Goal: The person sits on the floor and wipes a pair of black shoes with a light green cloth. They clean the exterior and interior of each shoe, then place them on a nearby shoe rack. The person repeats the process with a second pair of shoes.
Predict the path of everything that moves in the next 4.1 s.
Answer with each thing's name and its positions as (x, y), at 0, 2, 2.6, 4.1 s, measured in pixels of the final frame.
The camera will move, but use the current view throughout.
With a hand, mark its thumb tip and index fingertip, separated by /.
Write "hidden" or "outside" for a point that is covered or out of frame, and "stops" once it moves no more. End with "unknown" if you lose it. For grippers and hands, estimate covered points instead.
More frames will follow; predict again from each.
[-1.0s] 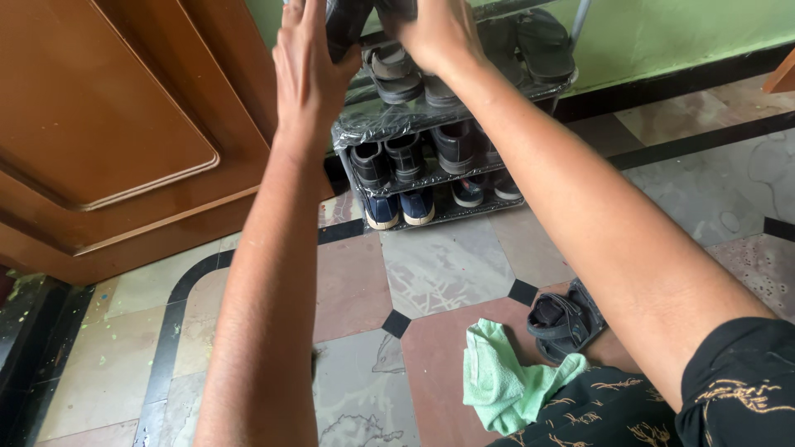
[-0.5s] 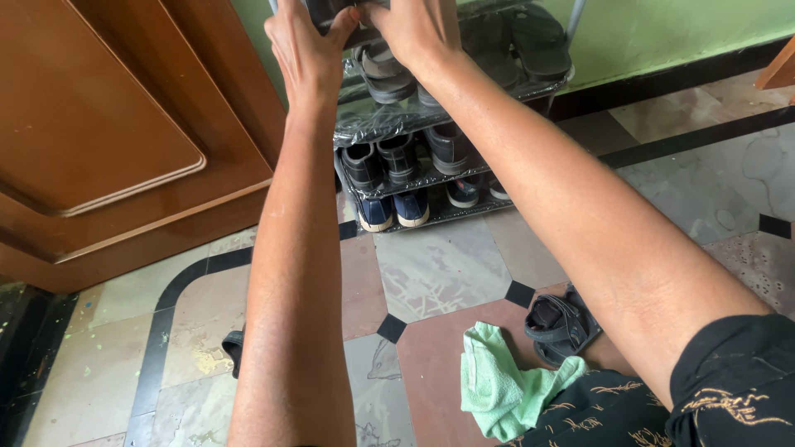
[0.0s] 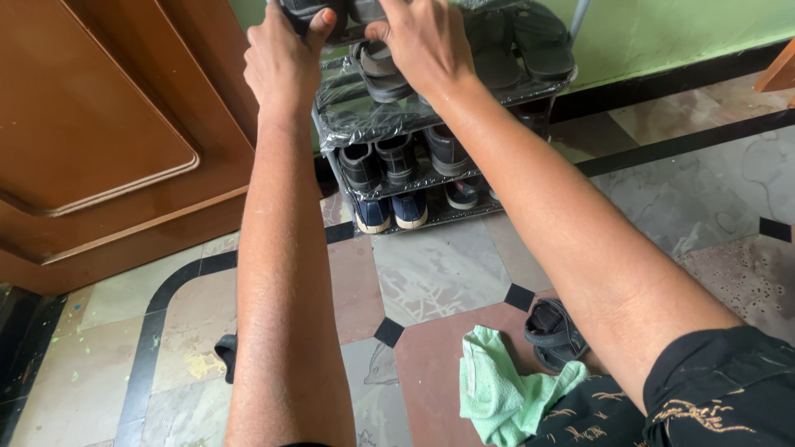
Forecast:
black strapped sandal: (226, 355) (226, 355) (274, 399) (415, 406)
left hand: (336, 15)/(284, 14) (308, 394)/(288, 367) (377, 360)/(355, 336) (415, 369)/(416, 364)
right hand: (369, 31)/outside (439, 139)/(411, 103) (477, 378)/(466, 352) (444, 364)/(439, 342)

